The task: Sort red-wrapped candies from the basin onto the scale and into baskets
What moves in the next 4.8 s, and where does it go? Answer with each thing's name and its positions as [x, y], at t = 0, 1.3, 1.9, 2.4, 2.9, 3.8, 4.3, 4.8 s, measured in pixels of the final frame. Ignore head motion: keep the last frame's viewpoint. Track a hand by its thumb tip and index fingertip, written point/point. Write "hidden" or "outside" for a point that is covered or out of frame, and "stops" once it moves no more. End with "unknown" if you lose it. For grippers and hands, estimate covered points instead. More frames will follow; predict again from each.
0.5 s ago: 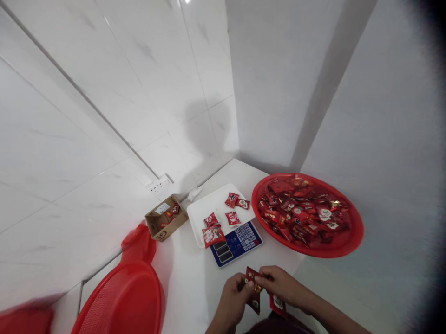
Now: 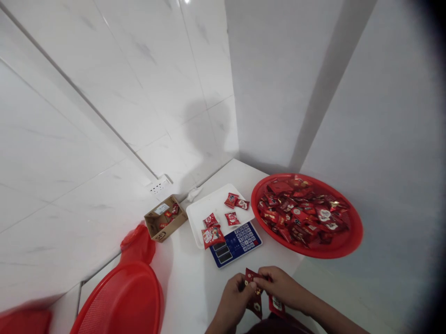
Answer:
bunch of dark red candy packets with gold print: [254, 291] [255, 294] [235, 282] [238, 289] [238, 283] [243, 285] [236, 289] [238, 289]
small red candy packet with white label: [277, 304] [278, 308] [291, 262] hidden hidden hidden hidden hidden
left hand: [255, 280]/[256, 284] [263, 291]/[257, 286] [242, 273]/[239, 267] [241, 279]/[237, 278] [241, 274]/[237, 272] [246, 275]/[242, 272] [240, 278]/[236, 277] [241, 279]/[237, 277]
right hand: [253, 279]/[263, 289] [256, 282]/[263, 292] [275, 244]/[273, 246] [290, 237]/[290, 235] [291, 221]/[286, 217] [295, 235]/[290, 234] unknown

